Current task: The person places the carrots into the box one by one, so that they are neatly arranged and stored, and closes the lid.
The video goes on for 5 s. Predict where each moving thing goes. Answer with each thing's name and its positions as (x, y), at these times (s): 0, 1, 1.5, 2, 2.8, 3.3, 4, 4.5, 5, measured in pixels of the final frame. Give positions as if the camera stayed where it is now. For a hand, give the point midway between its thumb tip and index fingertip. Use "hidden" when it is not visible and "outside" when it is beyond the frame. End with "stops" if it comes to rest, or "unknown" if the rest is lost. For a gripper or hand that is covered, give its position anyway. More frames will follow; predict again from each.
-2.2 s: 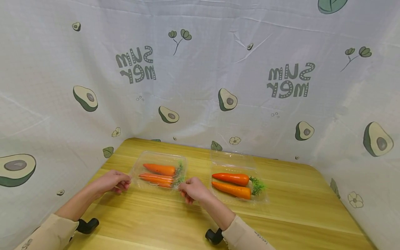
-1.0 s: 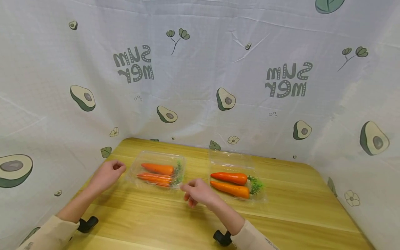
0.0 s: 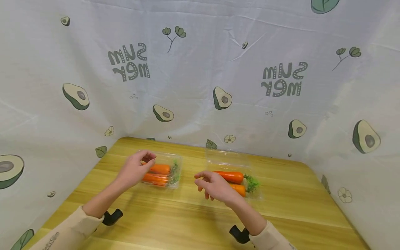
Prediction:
left hand: (162, 161) (196, 165) (207, 167) (216, 164) (215, 158) stops
right hand: (201, 181) (222, 172) (231, 171) (239, 169) (250, 166) (255, 164) stops

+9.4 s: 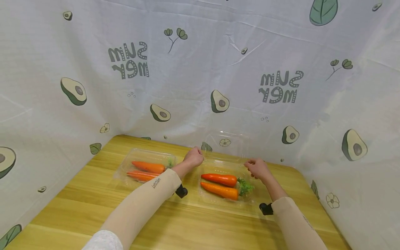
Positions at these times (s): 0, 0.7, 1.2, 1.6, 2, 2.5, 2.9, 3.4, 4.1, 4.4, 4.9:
clear plastic clamshell box with two carrots: (224, 174) (225, 175) (225, 176) (226, 176) (227, 178) (227, 179) (227, 180) stops
left hand: (208, 158) (208, 159) (208, 159) (207, 161) (207, 161) (206, 162) (208, 160) (207, 163) (211, 166) (211, 168) (211, 175)
right hand: (253, 166) (254, 164) (256, 166) (258, 167) (258, 168) (259, 168) (259, 169) (260, 172) (257, 175) stops

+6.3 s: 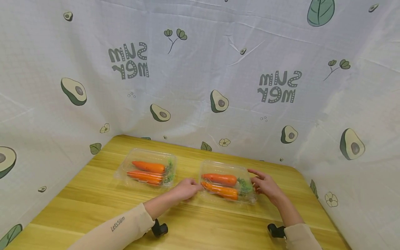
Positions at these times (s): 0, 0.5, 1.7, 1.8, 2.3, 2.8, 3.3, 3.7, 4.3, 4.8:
right hand: (257, 175) (257, 175) (260, 184) (260, 185) (262, 191) (262, 195) (258, 197) (256, 197) stops

